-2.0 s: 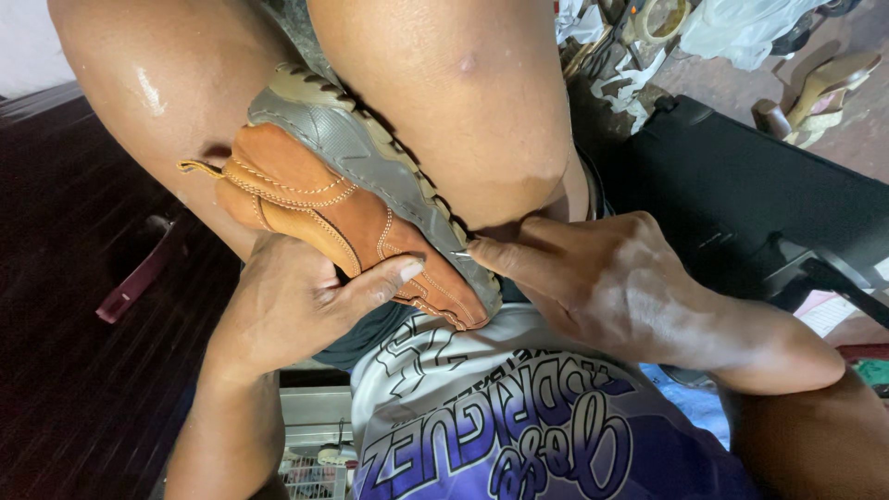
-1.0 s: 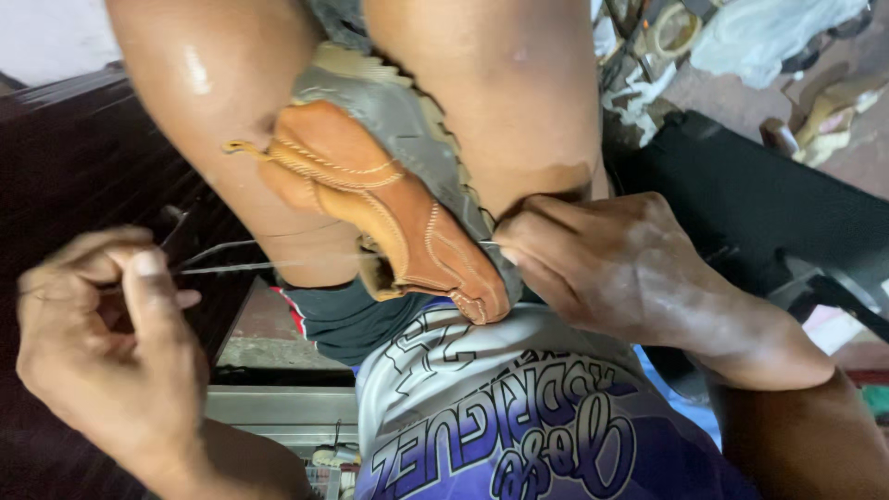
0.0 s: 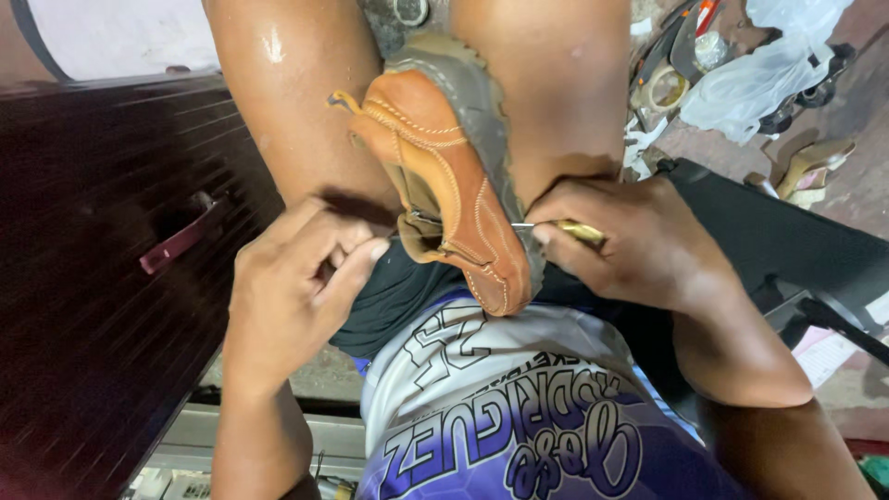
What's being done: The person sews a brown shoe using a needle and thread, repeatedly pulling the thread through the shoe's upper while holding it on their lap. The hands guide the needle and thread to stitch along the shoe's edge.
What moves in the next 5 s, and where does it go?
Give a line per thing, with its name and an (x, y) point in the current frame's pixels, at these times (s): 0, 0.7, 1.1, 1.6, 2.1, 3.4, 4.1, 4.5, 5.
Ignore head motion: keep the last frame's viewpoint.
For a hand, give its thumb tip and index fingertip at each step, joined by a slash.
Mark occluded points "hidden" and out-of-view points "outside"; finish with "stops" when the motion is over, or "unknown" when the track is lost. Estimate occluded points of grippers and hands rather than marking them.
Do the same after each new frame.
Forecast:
brown leather shoe with grey sole: (451, 181) (425, 182) (420, 179) (430, 180) (427, 152) (543, 169) (449, 179) (438, 180) (438, 170)
stitching awl with yellowish handle: (558, 228) (515, 225) (531, 219) (552, 211) (605, 220) hidden (599, 231) (547, 239) (539, 233)
thin sewing thread: (397, 233) (607, 153) (607, 153) (523, 214) (558, 219) hidden (548, 167) (569, 124) (359, 180)
left hand: (376, 252)/(359, 249) (434, 228)/(437, 212) (431, 230)/(432, 210) (424, 220)/(402, 223) (535, 272)/(531, 226) (624, 311)/(679, 164) (379, 201)/(396, 188) (424, 230)/(386, 235) (278, 183)/(275, 191)
right hand: (543, 234)/(543, 218) (526, 237)/(528, 222) (515, 269)/(539, 222) (541, 230)/(608, 209) (579, 230)/(653, 221) (741, 192)/(757, 184) (580, 258)/(575, 190) (492, 269)/(509, 193) (495, 268)/(511, 184)

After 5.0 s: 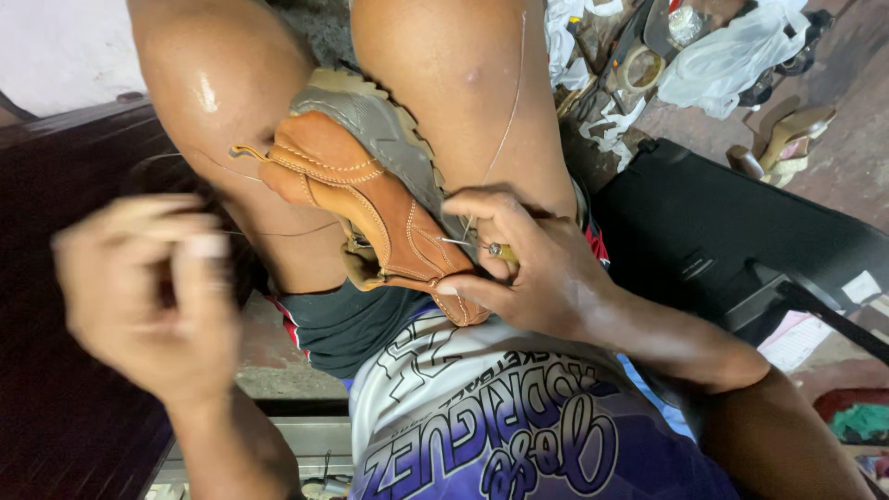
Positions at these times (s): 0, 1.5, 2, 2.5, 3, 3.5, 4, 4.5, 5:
brown leather shoe with grey sole: (382, 197) (377, 203) (393, 212) (376, 200) (377, 202) (372, 194) (378, 204) (388, 203) (389, 202)
stitching awl with yellowish handle: (492, 249) (532, 221) (533, 214) (487, 234) (468, 243) (467, 243) (466, 243) (481, 243) (492, 242)
thin sewing thread: (285, 231) hidden (483, 235) hidden hidden hidden (244, 267) (352, 246) (345, 234)
left hand: (211, 238)/(208, 247) (389, 262)/(379, 256) (379, 280)/(373, 274) (416, 260)/(406, 245) (417, 260)/(410, 240) (427, 253)/(409, 242) (147, 268)/(168, 291) (340, 261)/(323, 238) (338, 249)/(314, 243)
right hand: (452, 287)/(457, 202) (504, 237)/(513, 254) (505, 220)/(517, 241) (526, 244)/(503, 228) (519, 255)/(480, 233) (445, 296)/(465, 238) (488, 253)/(495, 253) (480, 245)/(487, 239) (480, 244)/(487, 236)

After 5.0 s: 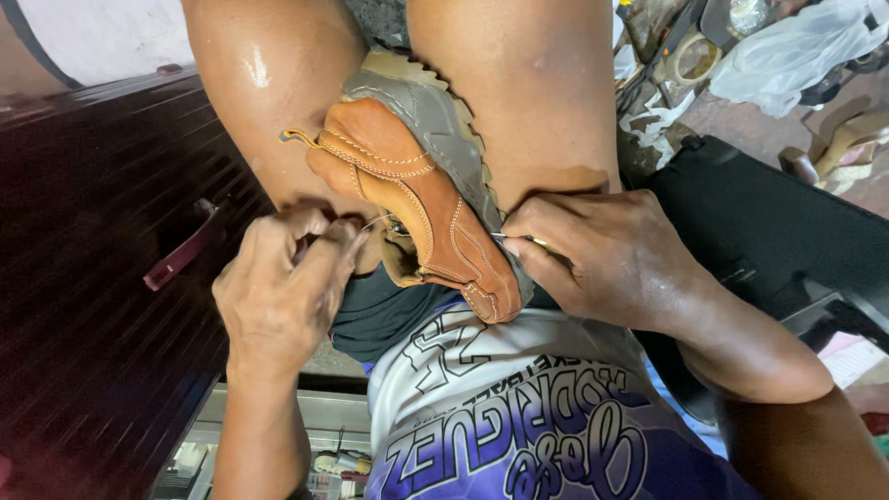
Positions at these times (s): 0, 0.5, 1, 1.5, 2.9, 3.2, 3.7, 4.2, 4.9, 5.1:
brown leather shoe with grey sole: (420, 192) (415, 187) (409, 190) (412, 189) (398, 187) (400, 186) (403, 184) (408, 189) stops
stitching awl with yellowish handle: (525, 240) (522, 235) (503, 237) (522, 236) (490, 230) (490, 231) (489, 232) (507, 228) (563, 212) (574, 220)
thin sewing thread: (372, 222) (346, 229) (247, 216) (368, 233) hidden hidden hidden (487, 229) (522, 218) (547, 229)
left hand: (363, 236)/(339, 229) (258, 283)/(274, 285) (171, 236)/(160, 231) (353, 233)/(341, 223) (399, 249)/(399, 240) (398, 240)/(390, 234) (399, 247)/(394, 238) (404, 251)/(384, 256) (409, 272)/(392, 265) (515, 262)/(512, 232)
right hand: (513, 241)/(521, 233) (514, 235)/(521, 232) (511, 240)/(520, 237) (513, 239)/(520, 233) (503, 242)/(509, 229) (508, 237)/(513, 232) (510, 241)/(508, 230) (510, 250)/(558, 231) (561, 215)/(627, 221) (563, 229)/(630, 230)

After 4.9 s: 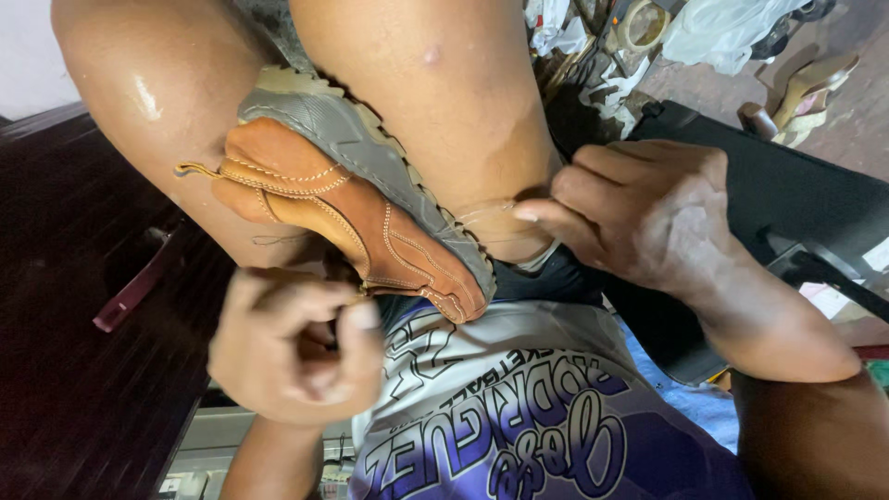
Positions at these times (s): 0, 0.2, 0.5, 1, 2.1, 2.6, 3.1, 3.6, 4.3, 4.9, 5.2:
brown leather shoe with grey sole: (354, 197) (354, 197) (352, 170) (351, 174) (334, 171) (334, 166) (346, 172) (377, 198) (359, 191) (354, 192) (351, 188)
stitching awl with yellowish handle: (521, 204) (533, 211) (531, 235) (529, 271) (480, 243) (481, 249) (500, 244) (518, 240) (493, 250) (487, 249) (481, 245)
thin sewing thread: (479, 214) (502, 223) (477, 243) (495, 278) (435, 255) (434, 261) (466, 114) (423, 119) (324, 236) (299, 271) (261, 227)
left hand: (362, 278)/(341, 272) (473, 258)/(464, 229) (453, 239)/(446, 225) (411, 257)/(434, 188) (482, 304)/(419, 136) (484, 298)/(388, 159) (491, 290)/(410, 142) (308, 263)/(297, 249) (304, 232)/(255, 289) (317, 295)/(238, 303) (171, 285)/(146, 329)
right hand: (518, 208)/(584, 209) (522, 221)/(588, 217) (487, 267)/(528, 227) (531, 272)/(531, 263) (445, 270)/(444, 213) (450, 271)/(462, 258) (586, 207)/(577, 181) (516, 240)/(490, 222) (438, 288)/(448, 215) (437, 283)/(442, 219) (431, 281)/(441, 204)

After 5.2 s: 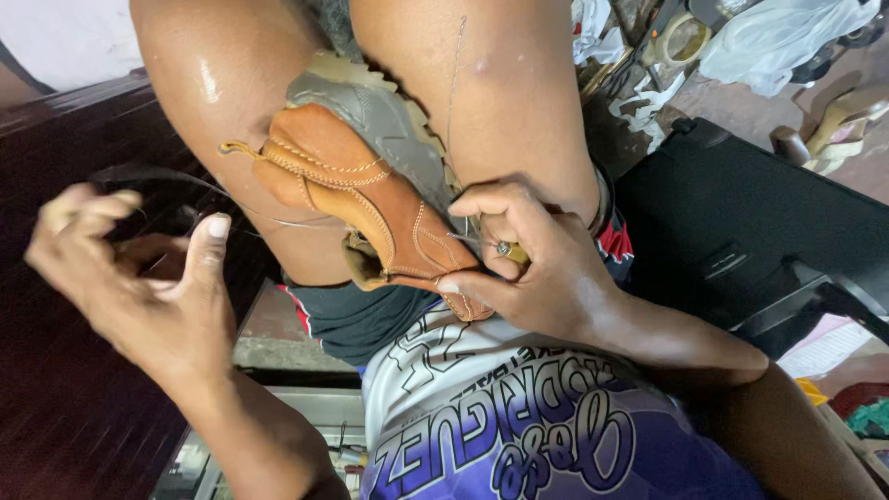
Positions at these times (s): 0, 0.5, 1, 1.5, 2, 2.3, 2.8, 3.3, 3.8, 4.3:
brown leather shoe with grey sole: (375, 187) (379, 191) (381, 193) (378, 193) (380, 189) (388, 191) (400, 205) (383, 199) stops
stitching awl with yellowish handle: (500, 249) (537, 255) (462, 250) (465, 254) (532, 235) (587, 222) (540, 203) (502, 225) (470, 244) (481, 238)
thin sewing thread: (285, 222) (437, 137) (462, 229) (464, 236) (497, 239) (527, 239) (488, 239) (516, 167) stops
left hand: (195, 275)/(170, 317) (378, 255)/(358, 248) (376, 245)/(340, 250) (379, 252)/(352, 254) (372, 264)/(349, 262) (390, 263)/(395, 234) (405, 266)/(413, 236) (427, 260)/(419, 243) (422, 260)/(413, 241) (432, 255)/(422, 233)
right hand: (449, 282)/(462, 206) (523, 284)/(505, 198) (491, 238)/(486, 227) (484, 240)/(489, 229) (537, 237)/(547, 233) (550, 238)/(565, 259) (492, 231)/(512, 244) (611, 185)/(579, 173) (530, 259)/(493, 234) (498, 289)/(500, 232)

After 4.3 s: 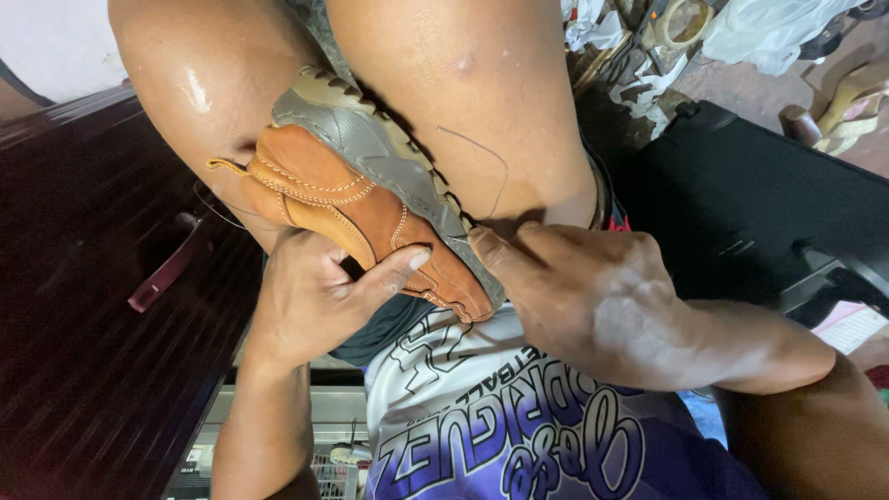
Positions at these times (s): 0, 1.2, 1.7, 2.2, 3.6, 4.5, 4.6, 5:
brown leather shoe with grey sole: (372, 201) (382, 206) (380, 204) (377, 209) (388, 196) (356, 192) (353, 187) (362, 192)
stitching awl with yellowish handle: (469, 239) (470, 241) (466, 240) (466, 242) (478, 232) (536, 232) (528, 221) (496, 267)
thin sewing thread: (500, 164) (499, 157) (497, 156) (499, 166) (493, 165) (504, 232) (501, 225) (465, 260)
left hand: (420, 257)/(409, 235) (351, 262)/(344, 255) (351, 256)/(339, 245) (233, 278)/(268, 296) (383, 257)/(376, 254) (473, 261)/(480, 224) (474, 261)/(481, 232) (439, 266)/(442, 256)
right hand: (488, 290)/(489, 233) (480, 253)/(491, 243) (477, 253)/(491, 243) (479, 253)/(491, 242) (482, 248)/(529, 227) (525, 245)/(595, 237) (520, 240)/(592, 232) (491, 298)/(504, 237)

